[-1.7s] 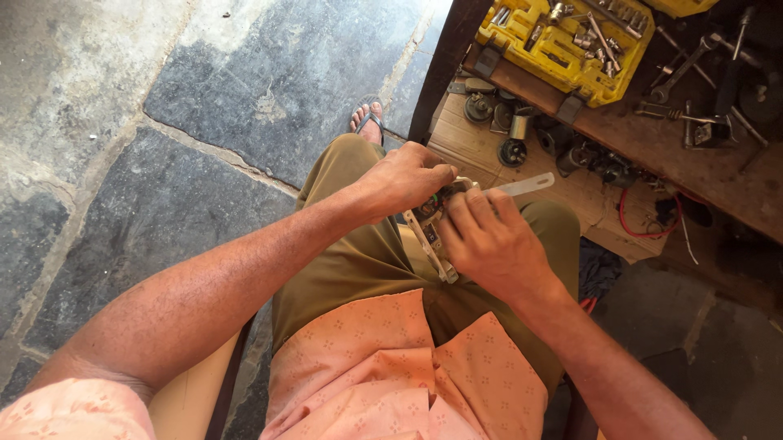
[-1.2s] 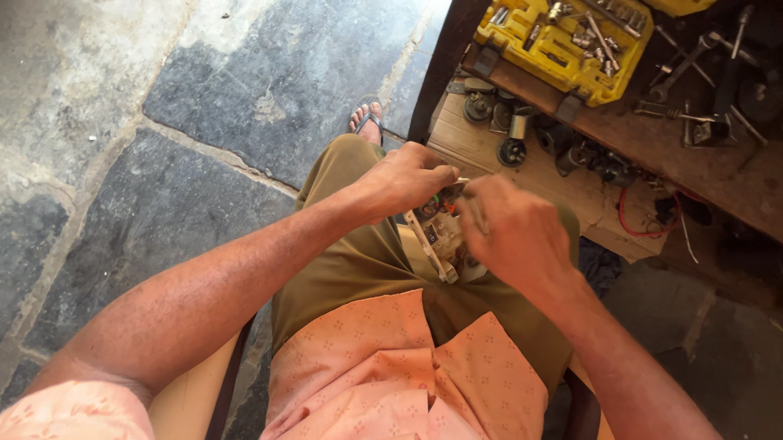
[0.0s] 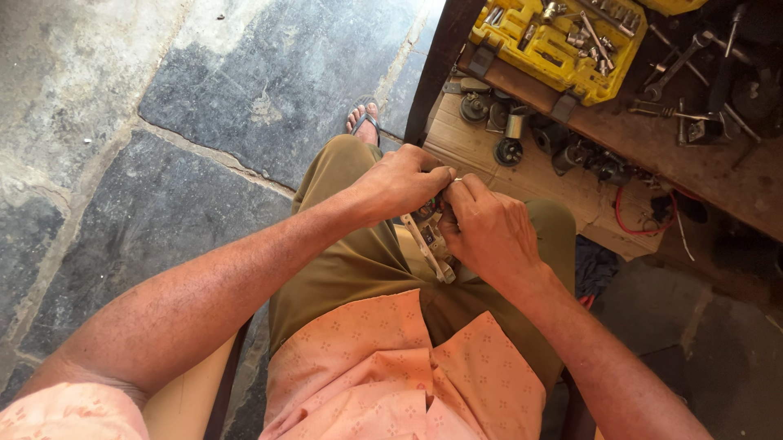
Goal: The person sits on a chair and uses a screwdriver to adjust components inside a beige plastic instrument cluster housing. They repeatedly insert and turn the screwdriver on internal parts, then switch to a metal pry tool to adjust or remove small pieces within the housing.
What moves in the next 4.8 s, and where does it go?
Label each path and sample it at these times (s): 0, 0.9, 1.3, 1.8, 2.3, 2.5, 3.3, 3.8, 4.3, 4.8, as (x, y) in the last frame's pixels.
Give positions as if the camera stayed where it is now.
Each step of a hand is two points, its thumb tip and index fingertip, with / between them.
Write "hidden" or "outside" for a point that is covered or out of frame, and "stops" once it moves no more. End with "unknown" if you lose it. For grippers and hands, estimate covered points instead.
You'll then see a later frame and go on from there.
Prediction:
beige plastic instrument cluster housing: (434, 236) (453, 233) stops
flat metal pry tool: hidden (484, 216) (486, 209) (489, 205) (493, 201) (480, 226) (475, 216) (473, 201) (482, 198) (492, 190)
left hand: (450, 172)/(433, 188) (444, 215)/(449, 162) (443, 209)/(449, 162) (439, 208)/(449, 165) stops
right hand: (449, 215)/(452, 201) (489, 225)/(459, 192) (489, 220)/(475, 185) (482, 211)/(475, 178) (485, 208)/(482, 196) (471, 214)/(473, 200) (462, 213)/(462, 200) (466, 221)/(457, 197) (481, 222)/(453, 196) (475, 214)/(456, 191)

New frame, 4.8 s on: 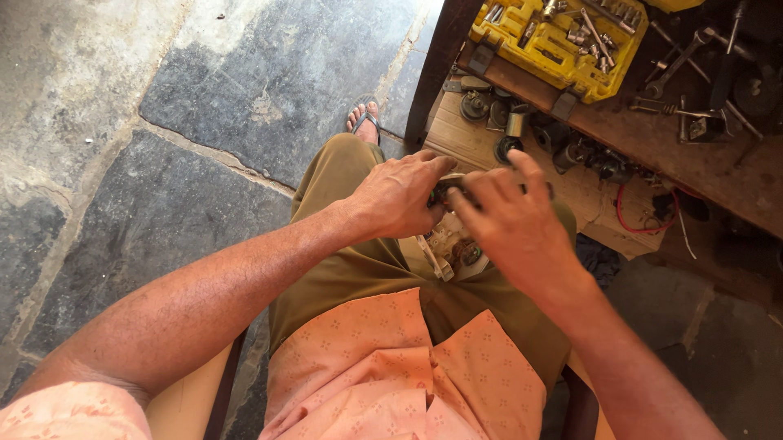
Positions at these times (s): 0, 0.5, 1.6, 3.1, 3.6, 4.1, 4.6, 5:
flat metal pry tool: (492, 188) (472, 239) (471, 218) (470, 241) (471, 239) (449, 192) (486, 200) (476, 200)
right hand: (474, 212)/(456, 189) (462, 212)/(468, 195) (464, 214)/(459, 196) (463, 203)/(460, 186) (461, 204)/(459, 186) (462, 220)/(451, 195) (460, 188)/(470, 178) (455, 205)/(462, 192)

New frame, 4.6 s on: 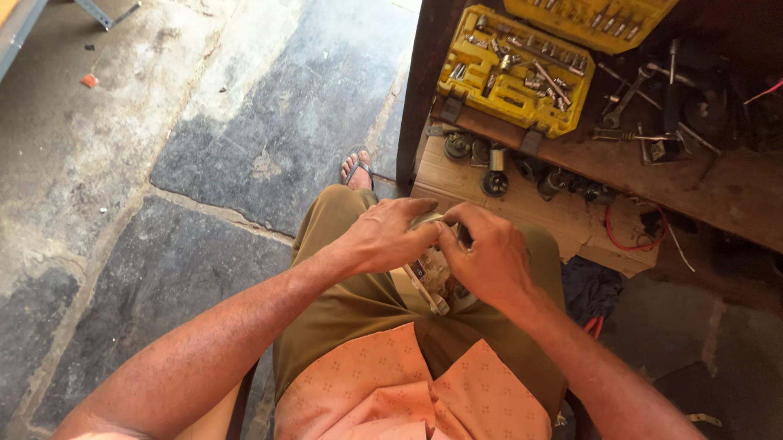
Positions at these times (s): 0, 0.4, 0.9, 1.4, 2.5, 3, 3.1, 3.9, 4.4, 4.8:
flat metal pry tool: (464, 236) (457, 236) (449, 237) stops
left hand: (433, 225)/(430, 201) (444, 202)/(438, 209) (449, 209)/(438, 203) stops

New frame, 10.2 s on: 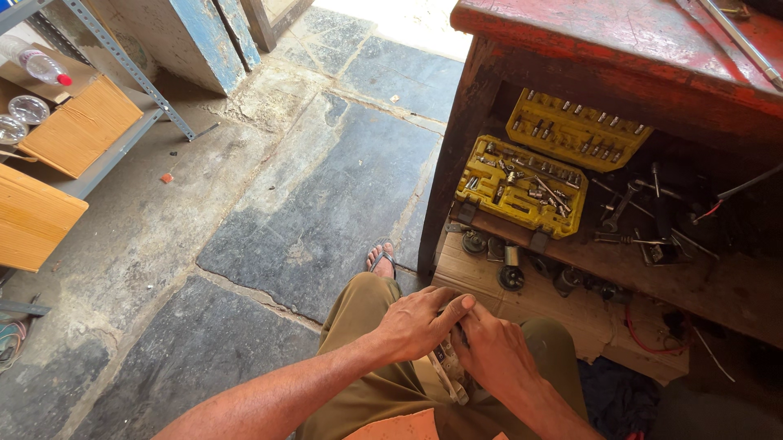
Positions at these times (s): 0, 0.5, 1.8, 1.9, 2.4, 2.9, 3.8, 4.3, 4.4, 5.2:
beige plastic instrument cluster housing: (447, 356) (446, 355) (461, 353) (462, 354) (463, 357) (457, 357) stops
flat metal pry tool: (462, 332) (463, 331) hidden hidden (519, 369) (489, 359) (479, 381) (478, 385) (479, 385) (479, 359)
left hand: (468, 301)/(459, 297) (469, 301)/(459, 297) (450, 342)/(451, 295) (449, 337)/(450, 294) (450, 338)/(450, 296) (451, 337)/(451, 301) (451, 341)/(452, 301) stops
right hand: (453, 329)/(464, 320) (457, 334)/(463, 312) (721, 104)/(706, 127) (712, 204)/(692, 197) (509, 334)/(498, 322) (481, 350)/(478, 339) (467, 357)/(467, 347) stops

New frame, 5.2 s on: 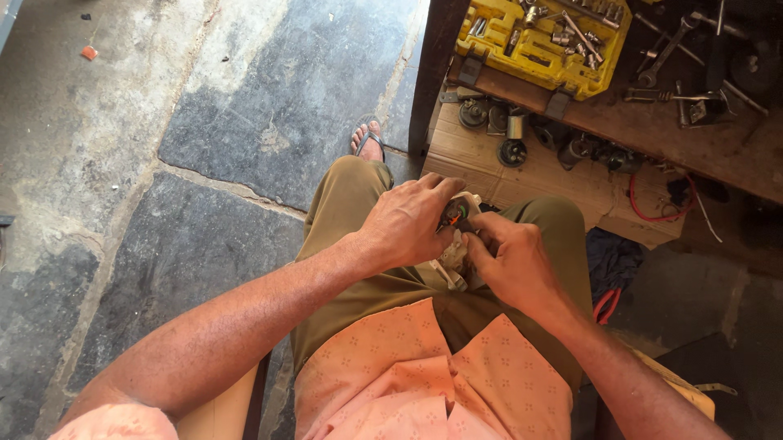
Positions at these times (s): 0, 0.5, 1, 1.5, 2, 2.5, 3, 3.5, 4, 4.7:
flat metal pry tool: (480, 240) (474, 212) (487, 222) (481, 262) (477, 264) (475, 233) (476, 266) (480, 271) (474, 219) hidden
right hand: (468, 237)/(465, 225) (483, 247)/(476, 230) (481, 227)/(484, 211) (467, 231)/(466, 226) (465, 230)/(465, 232) (468, 236)/(473, 225) (464, 232)/(462, 238) (464, 237)/(466, 245) (481, 252)/(474, 232) (492, 218)/(485, 208)

